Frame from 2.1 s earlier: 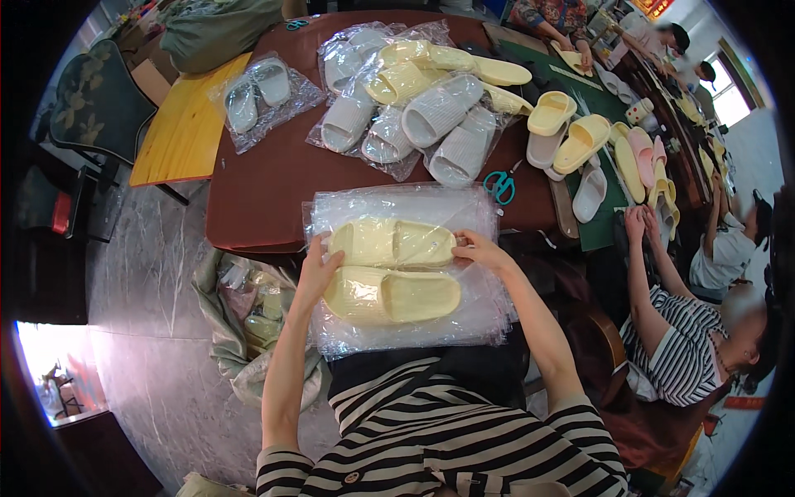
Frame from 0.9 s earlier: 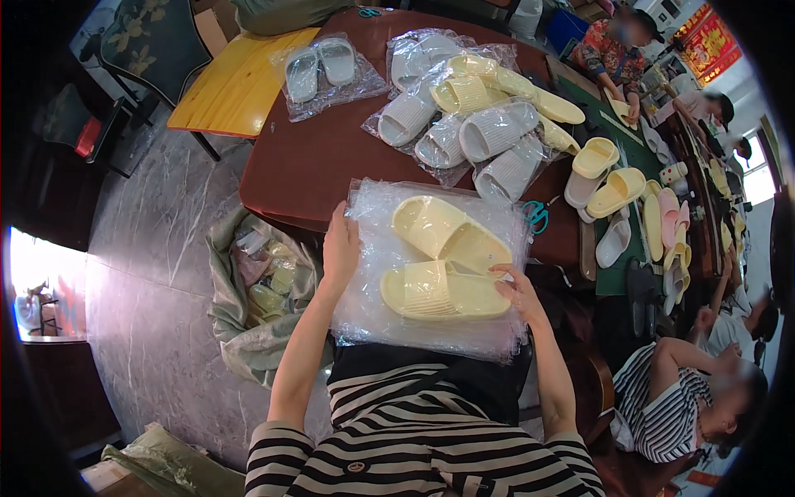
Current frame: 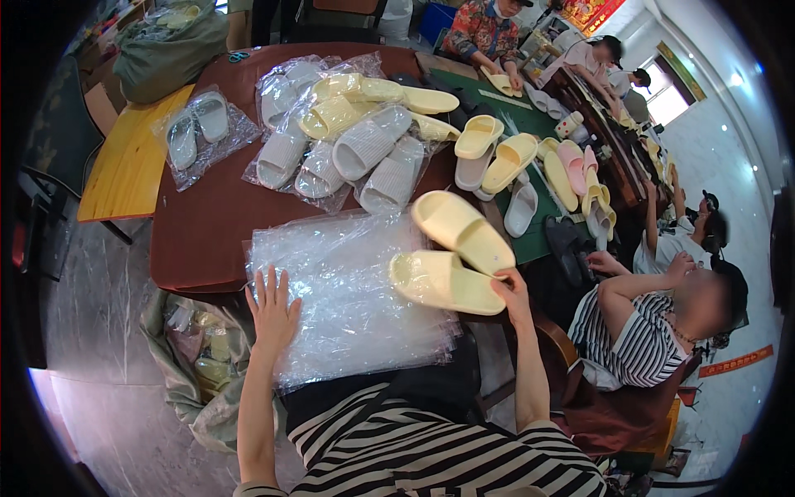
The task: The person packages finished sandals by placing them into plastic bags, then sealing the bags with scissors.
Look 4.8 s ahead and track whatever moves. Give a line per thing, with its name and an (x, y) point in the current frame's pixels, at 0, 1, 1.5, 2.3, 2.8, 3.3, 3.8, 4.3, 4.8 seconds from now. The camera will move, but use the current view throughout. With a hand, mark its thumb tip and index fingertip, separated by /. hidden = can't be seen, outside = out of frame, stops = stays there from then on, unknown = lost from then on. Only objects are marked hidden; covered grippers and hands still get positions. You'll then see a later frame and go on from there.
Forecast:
pair of yellow sandals: (457, 255) (497, 138) (506, 152) stops
pair of grey sandals: (383, 157) (383, 157) (383, 157) (383, 157) (383, 157) (383, 157) (383, 157) (413, 120) (350, 191)
clear plastic bag: (352, 292) (348, 296) (348, 296) (331, 294) (332, 284) (319, 292) stops
clear plastic bag: (384, 159) (384, 159) (384, 159) (384, 159) (384, 159) (384, 159) (386, 160) (418, 104) (310, 213)
left hand: (297, 300)/(282, 272) (294, 304)/(284, 275) (297, 303)/(289, 271) (301, 280)/(303, 258) (305, 287)/(307, 258) (318, 280)/(308, 252) unknown
right hand: (492, 283)/(495, 276) (507, 145)/(523, 146) (387, 224)/(368, 198) (335, 346)/(308, 326) (314, 373)/(289, 359) (339, 304)/(333, 284) (361, 201)/(367, 190) (453, 95)/(445, 96) (331, 271)/(329, 267)

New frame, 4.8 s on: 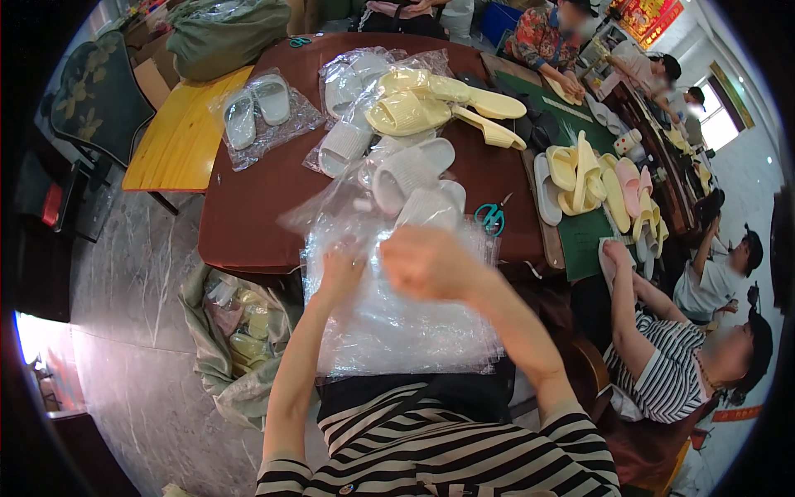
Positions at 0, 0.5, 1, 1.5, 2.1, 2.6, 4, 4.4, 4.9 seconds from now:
pair of grey sandals: (420, 193) (414, 211) (416, 201) (435, 207) (452, 276) (449, 285) (448, 281) (455, 281) (470, 283)
clear plastic bag: (379, 211) (370, 229) (360, 230) (350, 215) (393, 285) (403, 286) (400, 291) (403, 290) (407, 290)
left hand: (364, 263)/(364, 241) (350, 253)/(351, 242) (345, 259)/(348, 243) (257, 282)/(306, 239) (251, 279)/(301, 270) (313, 284)/(309, 252) (346, 298)/(342, 266) (358, 270)/(354, 235) (353, 279)/(351, 244)
right hand: (394, 271)/(392, 267) (450, 189)/(452, 176) (441, 152)/(444, 158) (494, 151)/(489, 153) (511, 243)/(507, 237) (480, 268)/(466, 256) (500, 298)/(502, 275) (506, 302)/(506, 283) (507, 309)/(512, 287)

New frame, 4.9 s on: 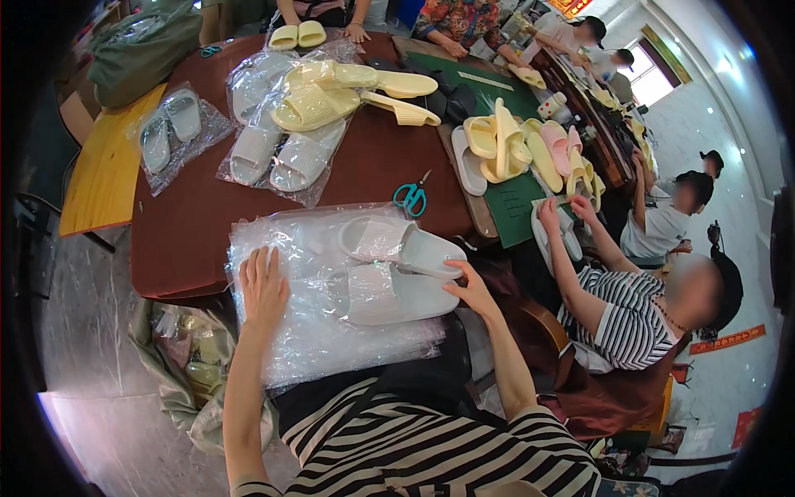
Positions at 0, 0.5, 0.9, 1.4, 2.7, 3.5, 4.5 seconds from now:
pair of grey sandals: (400, 268) (455, 258) (450, 181) (430, 157) stops
clear plastic bag: (338, 286) (339, 287) (336, 290) (336, 290) (326, 285) (327, 287) (324, 298)
right hand: (445, 288)/(445, 265) (499, 285)/(504, 270) (480, 218)/(490, 209) (451, 181)/(461, 174) (326, 222)/(317, 203) (322, 238)/(315, 216) (305, 239)/(309, 231)

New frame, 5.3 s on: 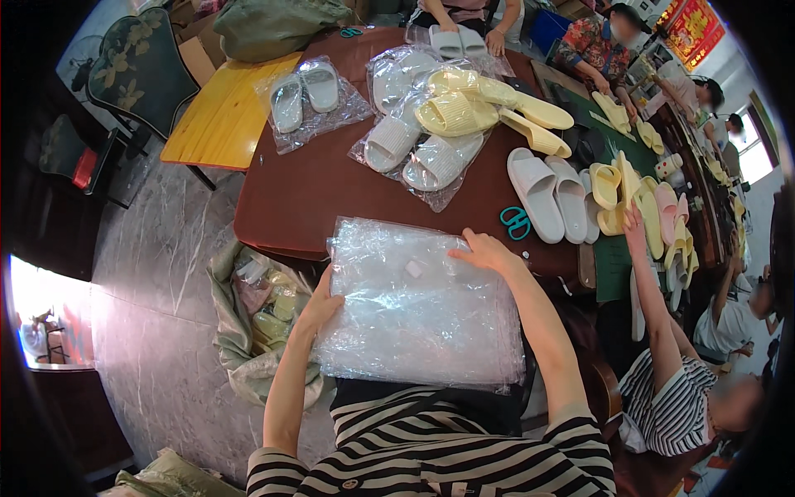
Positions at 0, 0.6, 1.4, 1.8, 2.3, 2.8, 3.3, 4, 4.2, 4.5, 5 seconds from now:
clear plastic bag: (422, 302) (431, 302) (442, 302) stops
stack of clear plastic bags: (422, 306) (430, 306) (441, 307) stops
left hand: (341, 301)/(333, 265) (348, 295)/(332, 255) (372, 299)/(369, 264) (383, 263)/(384, 244) (379, 265)/(382, 237) (381, 264)/(384, 236) unknown
right hand: (449, 255)/(467, 245) (445, 252)/(442, 222) (434, 252)/(438, 226) (435, 253)/(440, 225) (419, 311)/(417, 277) (439, 319)/(435, 284) (407, 364)/(391, 334) (405, 364)/(390, 334) (410, 363)/(394, 334) (414, 364)/(398, 335) (397, 371)/(372, 313)

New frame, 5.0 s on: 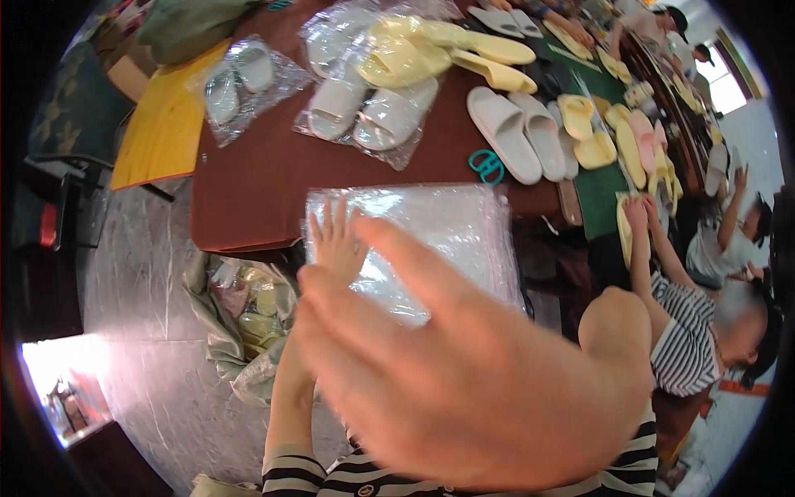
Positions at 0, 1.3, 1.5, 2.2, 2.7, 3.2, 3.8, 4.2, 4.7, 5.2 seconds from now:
pair of grey sandals: (366, 109) (366, 109) (366, 109) (379, 108) (374, 94) (419, 180) (406, 268) (407, 266) (395, 261) (395, 265)
clear plastic bag: (366, 116) (366, 116) (366, 116) (377, 114) (374, 99) (437, 191) (415, 270) (414, 267) (408, 260) (408, 262)
left hand: (362, 239)/(355, 207) (369, 242)/(365, 210) (364, 239)/(359, 208) (374, 138)/(378, 148) (343, 100)/(344, 93) (310, 231)/(311, 190) (342, 288)/(340, 265) (343, 284)/(338, 261) stops
right hand: (389, 390)/(345, 332) (415, 248)/(414, 217) (417, 246)/(416, 214) (413, 248)/(413, 205) (413, 247)/(416, 204) (536, 178)/(499, 158) (512, 241)/(509, 228) (488, 242)/(481, 233) (471, 239)/(463, 223) (472, 282)/(451, 243)

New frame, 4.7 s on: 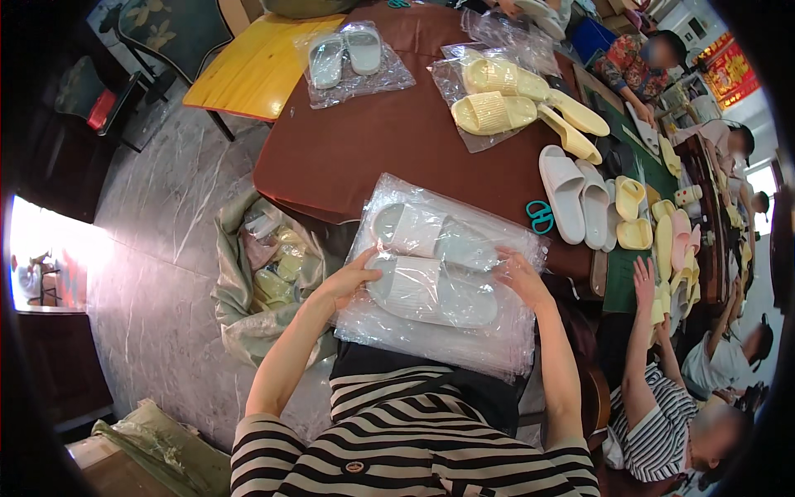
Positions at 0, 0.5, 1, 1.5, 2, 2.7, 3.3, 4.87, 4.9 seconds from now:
pair of grey sandals: (434, 263) (434, 266) (433, 263) (469, 278) (502, 272) (591, 255) (457, 261) stops
left hand: (382, 273)/(379, 247) (383, 272)/(382, 245) (376, 260)/(381, 244) (381, 268)/(386, 263) (340, 235)/(342, 245) (366, 236)/(357, 237) (404, 238)/(401, 205) unknown
right hand: (503, 267)/(499, 251) (494, 304)/(485, 264) (498, 299)/(497, 273) (530, 290)/(529, 283) (548, 300)/(550, 294) (614, 306)/(620, 298) (509, 280)/(508, 263) (495, 257)/(497, 253) (495, 257)/(496, 253)

